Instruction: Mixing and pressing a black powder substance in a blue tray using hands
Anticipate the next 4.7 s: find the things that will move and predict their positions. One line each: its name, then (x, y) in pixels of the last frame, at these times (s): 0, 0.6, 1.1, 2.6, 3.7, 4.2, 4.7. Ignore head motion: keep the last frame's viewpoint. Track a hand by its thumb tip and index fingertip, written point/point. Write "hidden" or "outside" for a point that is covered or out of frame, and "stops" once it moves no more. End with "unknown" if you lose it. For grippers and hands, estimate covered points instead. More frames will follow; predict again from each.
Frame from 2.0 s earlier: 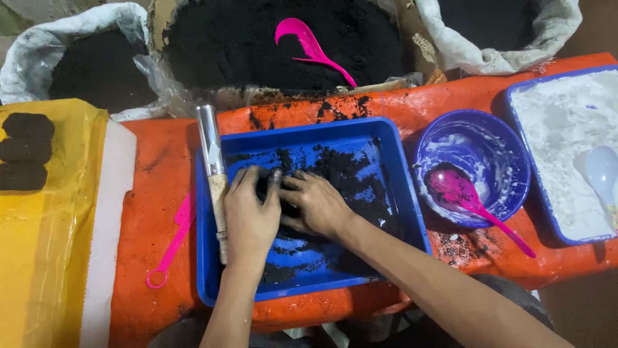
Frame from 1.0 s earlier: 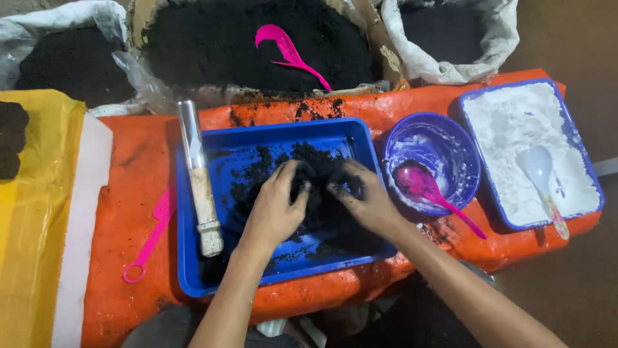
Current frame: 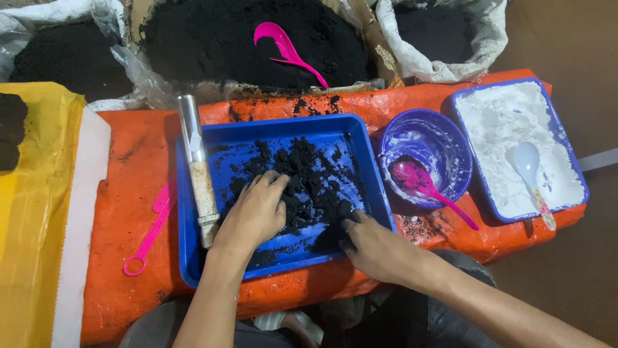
damp black powder mixture: (301, 190) (296, 190) (289, 191) (269, 176) (260, 164) stops
left hand: (277, 202)/(289, 181) (276, 203)/(288, 179) (276, 201)/(285, 174) (238, 147)/(233, 136) (301, 187)/(290, 170) (298, 187)/(293, 175) (341, 195)/(334, 180)
right hand: (346, 253)/(347, 234) (341, 222)/(341, 187) (323, 250)/(328, 233) (254, 230)/(256, 190) (328, 191)/(326, 192) (361, 199)/(360, 200) (331, 169)/(331, 169)

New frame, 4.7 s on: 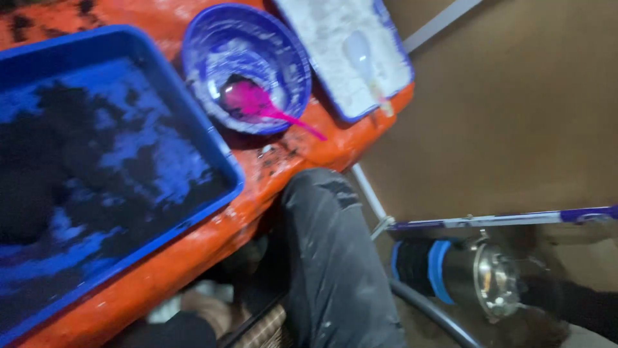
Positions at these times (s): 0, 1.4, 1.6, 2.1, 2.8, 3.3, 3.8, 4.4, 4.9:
damp black powder mixture: (43, 169) (30, 165) (35, 168) (39, 162) (59, 170) (44, 162) (56, 163) (63, 155) (73, 163)
left hand: (180, 168)/(164, 152) outside outside outside (1, 153)/outside outside outside (44, 152)/(34, 140) (43, 150)/(42, 149)
right hand: (176, 132)/(179, 133) (40, 224)/(70, 200) (26, 202)/(53, 193) (64, 167)/(59, 129) (86, 169)/(74, 168) (42, 215)/(45, 171) (68, 185)/(80, 179) (86, 108)/(90, 127) (81, 116)/(87, 134)

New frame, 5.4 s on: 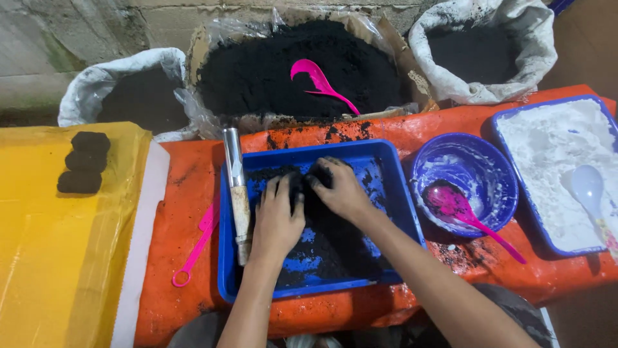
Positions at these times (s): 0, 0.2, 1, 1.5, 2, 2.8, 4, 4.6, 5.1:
damp black powder mixture: (309, 195) (314, 196) (332, 204) (322, 202) (324, 203) (333, 204) (307, 199) (333, 204) (341, 199)
left hand: (302, 195)/(293, 177) (318, 194)/(291, 169) (329, 209)/(314, 184) (326, 213)/(313, 182) (325, 212)/(312, 182) (323, 208)/(317, 201) (301, 187)/(292, 168) (335, 216)/(322, 187) (340, 206)/(331, 195)
right hand: (308, 180)/(311, 168) (324, 188)/(325, 165) (368, 173)/(364, 204) (418, 161)/(359, 150) (405, 164)/(365, 148) (356, 184)/(359, 182) (287, 198)/(295, 197) (362, 204)/(362, 184) (354, 198)/(353, 179)

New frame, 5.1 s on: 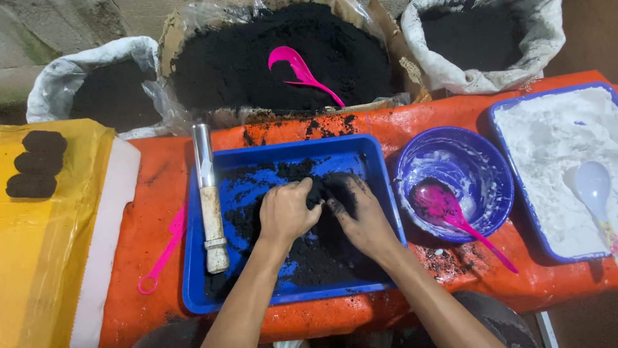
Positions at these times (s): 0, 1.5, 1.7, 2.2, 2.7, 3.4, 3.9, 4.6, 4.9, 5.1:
metal tube mold with pale plunger: (210, 197) (210, 197) (210, 197) (210, 197) (210, 197) (210, 197) (210, 197) (207, 193) (193, 196) (200, 197)
damp black powder mixture: (317, 201) (275, 217) (274, 216) (282, 208) (271, 223) (287, 216) (281, 210) (259, 222) (254, 241) (259, 245)
left hand: (318, 207)/(308, 195) (249, 189)/(237, 162) (240, 182)/(231, 159) (244, 179)/(234, 155) (227, 173)/(218, 150) (233, 171)/(228, 149) (224, 174)/(218, 151) (190, 194)/(179, 187) (197, 187)/(166, 179) (218, 214)/(184, 193)
right hand: (326, 201)/(326, 180) (275, 245)/(250, 222) (280, 225)/(267, 192) (271, 175)/(272, 161) (287, 209)/(283, 198) (271, 239)/(274, 221) (263, 204)/(273, 194) (240, 253)/(219, 236) (270, 296)/(246, 278) (296, 283)/(276, 254)

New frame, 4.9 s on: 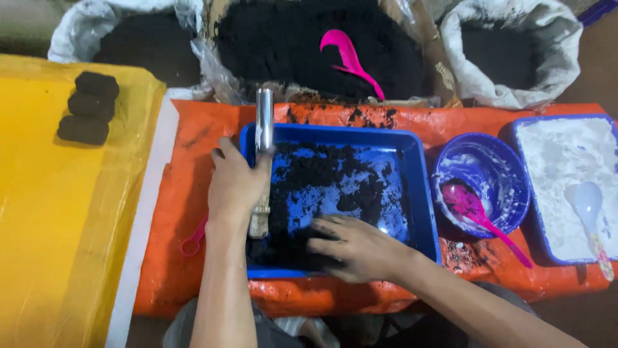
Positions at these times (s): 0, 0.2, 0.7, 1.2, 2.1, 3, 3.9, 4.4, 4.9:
metal tube mold with pale plunger: (263, 162) (265, 165) (212, 157) (237, 163) hidden (258, 171) stops
blue rectangular mixing tray: (337, 200) (337, 200) (337, 200) (337, 200) (339, 194) (344, 196) (349, 200) (352, 201) (354, 197)
damp black powder mixture: (317, 213) (319, 217) (317, 215) (308, 196) (324, 201) (325, 209) (321, 200) (322, 203) (316, 197)
left hand: (270, 154)/(230, 142) (278, 183)/(243, 158) (221, 173)/(200, 169) (243, 182)/(230, 176) (248, 168)/(237, 164) (256, 169)/(248, 173) (261, 166)/(255, 174) (266, 167)/(260, 177) (262, 178)/(252, 182)
right hand: (327, 266)/(311, 246) (353, 255)/(337, 227) (344, 244)/(330, 213) (273, 170)/(262, 147) (312, 247)/(307, 251) (345, 250)/(335, 202) (274, 156)/(284, 138) (322, 239)/(314, 216) (301, 188)/(305, 176)

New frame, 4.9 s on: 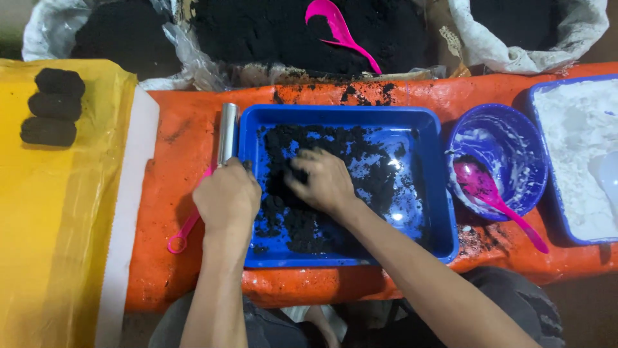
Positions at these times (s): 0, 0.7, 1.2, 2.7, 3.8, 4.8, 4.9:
blue rectangular mixing tray: (345, 186) (348, 189) (350, 188) (358, 188) stops
damp black powder mixture: (304, 189) (311, 181) (308, 187) (317, 187) (320, 189) stops
left hand: (243, 171)/(235, 176) (251, 170)/(239, 174) (253, 170)/(242, 173) (265, 167)/(256, 171) (269, 161)/(258, 169) stops
right hand: (288, 180)/(292, 167) (319, 144)/(330, 126) (282, 216)/(286, 200) (300, 149)/(300, 143) (390, 113)/(379, 134) (370, 110)/(367, 122) (366, 119)/(366, 126)

